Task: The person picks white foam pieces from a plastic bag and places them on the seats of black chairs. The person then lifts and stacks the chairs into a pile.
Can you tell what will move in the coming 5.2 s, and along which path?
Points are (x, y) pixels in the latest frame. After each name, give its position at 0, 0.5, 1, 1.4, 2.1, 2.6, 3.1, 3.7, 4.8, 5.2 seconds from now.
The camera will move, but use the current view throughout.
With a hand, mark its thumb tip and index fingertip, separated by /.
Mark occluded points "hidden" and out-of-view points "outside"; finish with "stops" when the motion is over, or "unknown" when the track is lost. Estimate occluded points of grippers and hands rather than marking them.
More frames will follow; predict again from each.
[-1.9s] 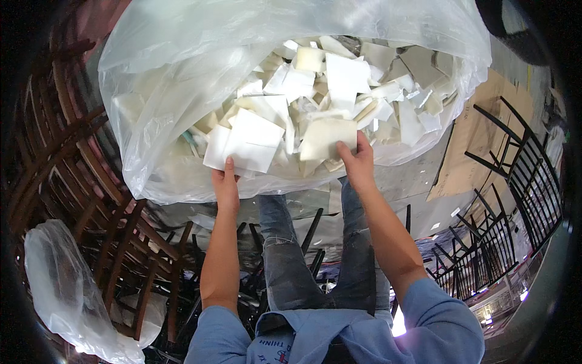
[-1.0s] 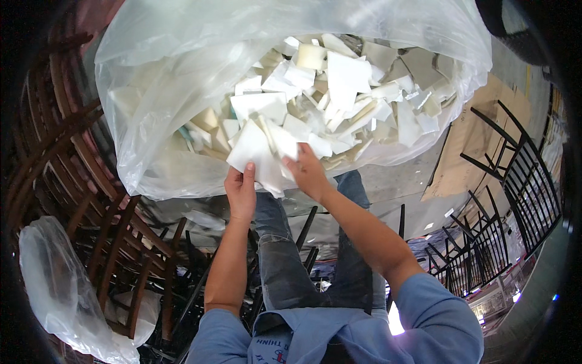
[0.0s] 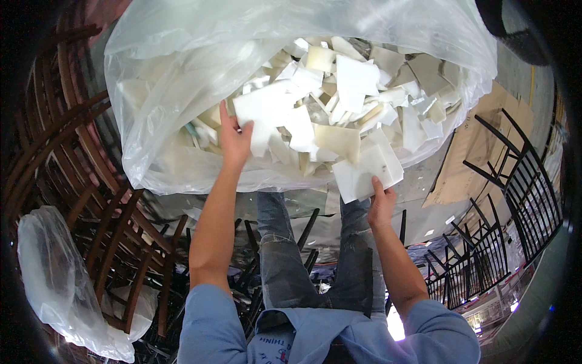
stack of white foam sheets: (368, 167) (403, 164) (390, 167) (458, 159) (319, 161) (349, 172) (353, 176) (350, 177) (352, 179) (355, 183)
notched white foam sheet: (262, 113) (251, 118) (260, 113) (266, 109) hidden hidden hidden hidden hidden hidden
left hand: (254, 125)/(225, 102) (249, 124)/(243, 118) (254, 116)/(246, 111) (259, 112)/(254, 110) (292, 179)/(294, 174) (194, 81)/(189, 78) (207, 126)/(188, 117) (274, 152)/(271, 142) (230, 152)/(234, 149) (218, 120)/(222, 115)
right hand: (375, 178)/(374, 174) (412, 179)/(410, 172) (402, 179)/(401, 172) (462, 181)/(464, 172) (347, 171)/(335, 158) (364, 178)/(360, 172) (367, 182)/(362, 176) (374, 181)/(363, 169) (369, 187)/(364, 179) (371, 191)/(366, 182)

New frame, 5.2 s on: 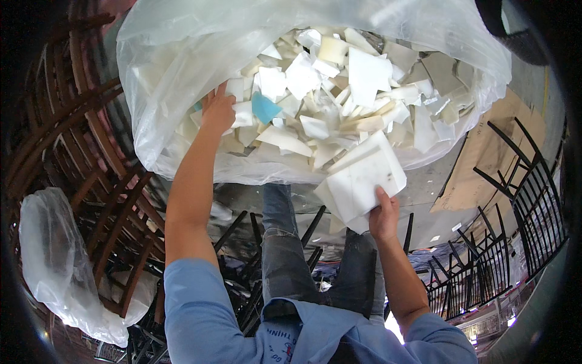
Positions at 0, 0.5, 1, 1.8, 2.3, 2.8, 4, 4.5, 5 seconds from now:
stack of white foam sheets: (363, 179) (368, 183) (444, 231) (444, 297) (406, 290) (401, 284) (373, 308) (368, 309) (380, 316)
small bunch of white foam squares: hidden hidden hidden (457, 206) (478, 257) (480, 257) (409, 311) (392, 317) (365, 321)
left hand: (227, 110)/(231, 105) (237, 117)/(234, 111) (210, 112)/(205, 118) (457, 208)/(457, 203) (482, 254)/(484, 250) (481, 256)/(482, 253) (410, 308)/(412, 308) (392, 315)/(393, 315) (365, 318)/(366, 318)
right hand: (379, 189)/(374, 179) (386, 194)/(382, 183) (446, 251)/(443, 242) (443, 305)/(441, 296) (411, 297)/(405, 293) (404, 289)/(399, 285) (372, 312)/(371, 307) (367, 311)/(368, 306) (381, 316)/(382, 311)

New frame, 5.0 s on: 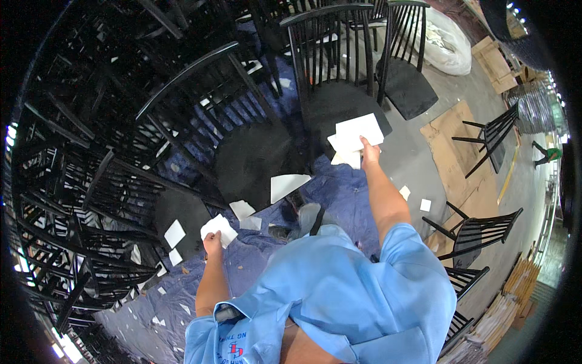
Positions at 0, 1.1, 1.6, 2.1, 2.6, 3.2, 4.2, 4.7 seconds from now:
stack of white foam sheets: (356, 137) (340, 127) stops
small bunch of white foam squares: (219, 231) (235, 210) (257, 222) (325, 181) (375, 127) (370, 122) hidden hidden
white foam rectangle: (175, 233) (175, 233) (179, 236) (177, 232) (234, 193) (232, 198) (206, 190) (85, 203)
white foam rectangle: hidden hidden hidden hidden (350, 121) (351, 119) (362, 106) (101, 147)
left hand: (220, 232)/(219, 238) (232, 214)/(234, 216) (199, 241)/(192, 242) (181, 237)/(181, 239) (229, 204)/(228, 202) (227, 208)/(225, 206) (208, 201)/(198, 192) (88, 209)/(83, 209)
right hand: (359, 137)/(363, 136) (240, 208)/(243, 199) (253, 223)/(259, 212) (326, 178)/(331, 177) (377, 130)/(374, 138) (361, 129)/(361, 130) (360, 117)/(369, 118) (117, 157)/(104, 155)

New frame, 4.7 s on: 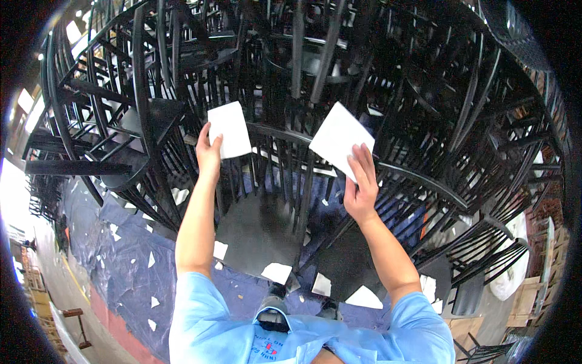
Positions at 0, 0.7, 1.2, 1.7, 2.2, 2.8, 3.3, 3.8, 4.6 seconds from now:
white foam rectangle: (229, 130) (223, 125) (228, 123) (233, 122) (234, 119) (235, 118) (234, 117) (100, 179) (100, 179)
white foam rectangle: (342, 140) (311, 138) (315, 139) (311, 138) (315, 139) (311, 137) (310, 136) (304, 144) (304, 144)
left hand: (223, 137)/(212, 124) (212, 127)/(205, 117) (215, 125)/(205, 116) (224, 129)/(213, 121) (217, 122)/(210, 116) (216, 117)/(207, 118) (212, 117)/(202, 119) (193, 170)/(189, 166) (236, 260)/(225, 249)
right hand: (352, 177)/(349, 159) (310, 167)/(316, 141) (320, 165)/(318, 144) (314, 167)/(319, 141) (320, 164)/(319, 141) (317, 165)/(320, 137) (316, 163)/(321, 134) (311, 218)/(314, 210) (283, 278)/(277, 267)

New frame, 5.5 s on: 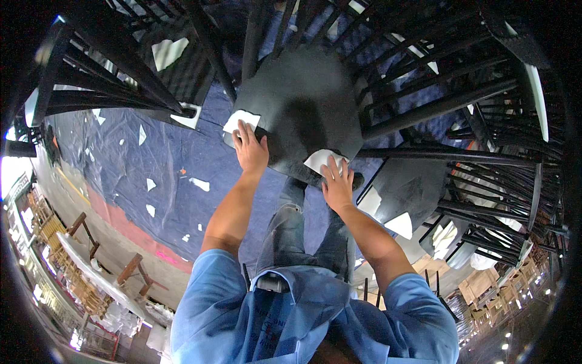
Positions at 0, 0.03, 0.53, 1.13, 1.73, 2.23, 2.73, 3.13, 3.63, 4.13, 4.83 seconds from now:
black spindle-back chair: hidden hidden hidden (273, 318) (273, 318) (273, 318) (273, 318) (272, 328) (266, 335) (240, 341) (241, 316)
left hand: (264, 138)/(246, 123) (264, 138)/(246, 124) (260, 137)/(241, 123) (262, 232)/(258, 230) (260, 272)/(263, 269) (251, 290)/(254, 287) (295, 313)/(295, 306) (310, 350)/(312, 343) (307, 346)/(310, 345) (246, 336)/(250, 335) (214, 323)/(216, 307)
right hand: (326, 184)/(324, 167) (326, 185)/(325, 168) (331, 200)/(334, 192) (330, 248)/(335, 256) outside outside outside (235, 349)/(236, 347) (230, 334)/(230, 330) (236, 331)/(238, 328) (248, 313)/(256, 314)

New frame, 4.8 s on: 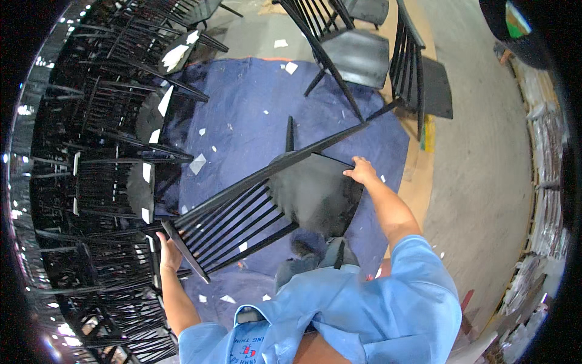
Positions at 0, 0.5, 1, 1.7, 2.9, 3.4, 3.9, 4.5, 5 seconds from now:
black spindle-back chair: (305, 193) (308, 201) (314, 206) (311, 202) (243, 200) (100, 247) (60, 230) (41, 202) (49, 197)
left hand: (162, 233)/(184, 232) (223, 189)/(220, 201) (271, 193)/(274, 202) (271, 183)/(273, 194) (198, 216)/(214, 228) (115, 252)/(129, 252) (98, 232)/(98, 225) (71, 225)/(72, 219) (70, 218)/(72, 215)
right hand: (343, 175)/(353, 161) (339, 186)/(351, 178) (342, 193)/(354, 184) (341, 191)/(353, 184) (260, 160)/(265, 162) (78, 178)/(82, 172) (40, 185)/(40, 181) (26, 176)/(28, 175) (36, 170)/(38, 169)

